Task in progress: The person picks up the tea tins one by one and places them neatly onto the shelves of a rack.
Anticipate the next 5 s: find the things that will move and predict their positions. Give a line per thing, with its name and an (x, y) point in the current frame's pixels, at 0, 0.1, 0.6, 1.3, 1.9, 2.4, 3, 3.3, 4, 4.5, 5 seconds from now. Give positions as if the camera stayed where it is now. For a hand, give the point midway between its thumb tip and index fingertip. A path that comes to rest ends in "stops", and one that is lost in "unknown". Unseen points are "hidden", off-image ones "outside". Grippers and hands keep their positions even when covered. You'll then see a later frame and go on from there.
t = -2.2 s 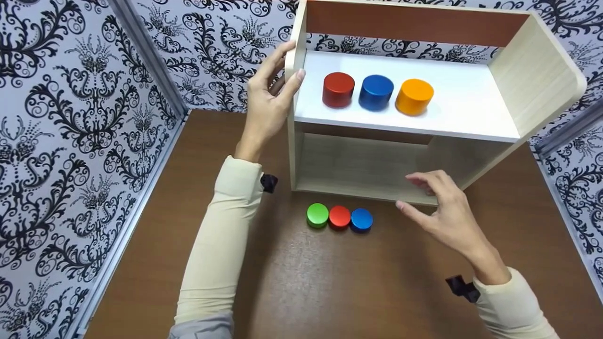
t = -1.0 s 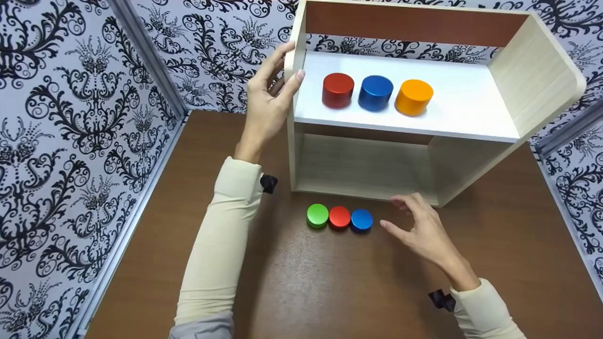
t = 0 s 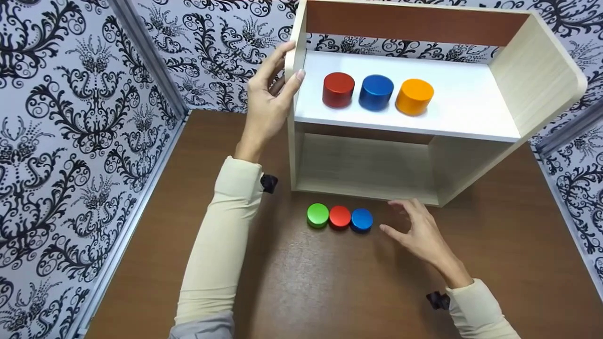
right hand: (387, 219) (386, 219) (384, 222) (383, 227) (381, 229) (377, 231) (374, 230) (370, 229) (363, 225) (359, 224) (357, 224)

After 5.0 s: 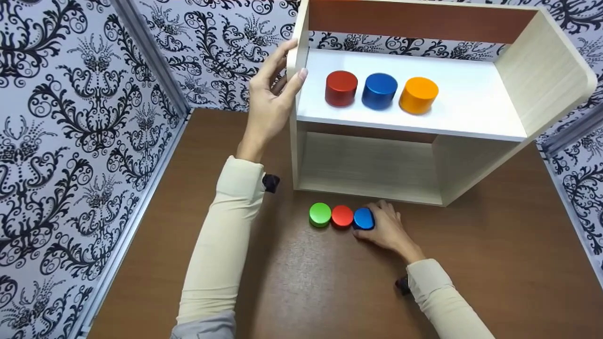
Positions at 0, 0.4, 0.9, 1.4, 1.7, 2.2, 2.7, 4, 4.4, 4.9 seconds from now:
blue round tea tin: (364, 219) (365, 219) (370, 220) (375, 219) (379, 218) (384, 215) (393, 213) (407, 193) (419, 182) (436, 167)
right hand: (359, 224) (361, 224) (366, 223) (369, 221) (371, 221) (376, 218) (384, 216) (398, 195) (409, 185) (424, 170)

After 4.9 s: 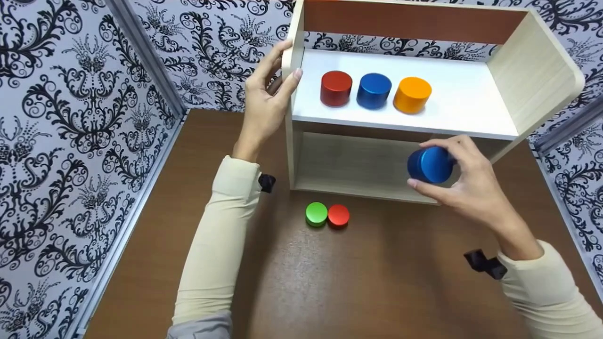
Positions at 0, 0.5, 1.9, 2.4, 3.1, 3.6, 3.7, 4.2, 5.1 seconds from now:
blue round tea tin: (430, 165) (440, 152) (469, 102) (465, 101) (459, 102) (454, 101) stops
right hand: (418, 169) (429, 154) (459, 105) (457, 102) (453, 102) (450, 100) stops

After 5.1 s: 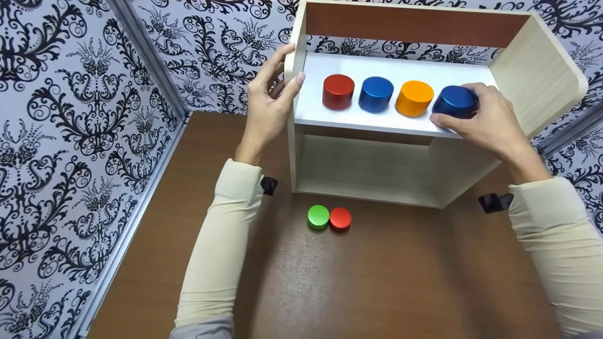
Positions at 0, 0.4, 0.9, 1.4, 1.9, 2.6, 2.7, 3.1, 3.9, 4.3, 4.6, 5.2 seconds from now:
left hand: (299, 63) (299, 63) (300, 63) (285, 71) (275, 104) (282, 150) (283, 155) (293, 169) (323, 188) (332, 193) (334, 195) (331, 199)
right hand: (451, 103) (456, 101) (474, 111) (480, 136) (471, 170) (462, 200) (468, 198) (518, 172) (564, 96) (560, 88) stops

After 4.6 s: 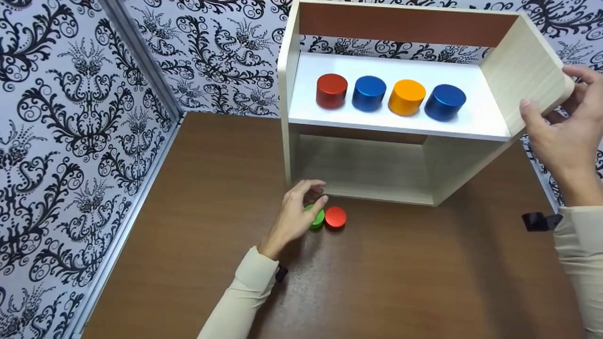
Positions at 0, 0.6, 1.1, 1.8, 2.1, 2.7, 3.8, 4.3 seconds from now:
left hand: (329, 194) (326, 197) (319, 203) (316, 217) stops

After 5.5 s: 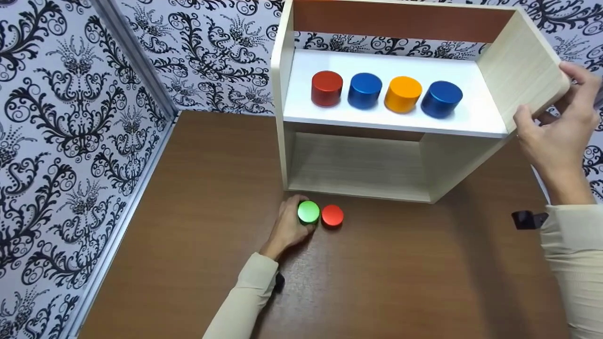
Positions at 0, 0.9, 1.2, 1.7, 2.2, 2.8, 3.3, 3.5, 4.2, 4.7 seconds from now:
green round tea tin: (308, 213) (317, 181) (317, 175) stops
left hand: (312, 216) (320, 183) (321, 177) (319, 174) (316, 177) stops

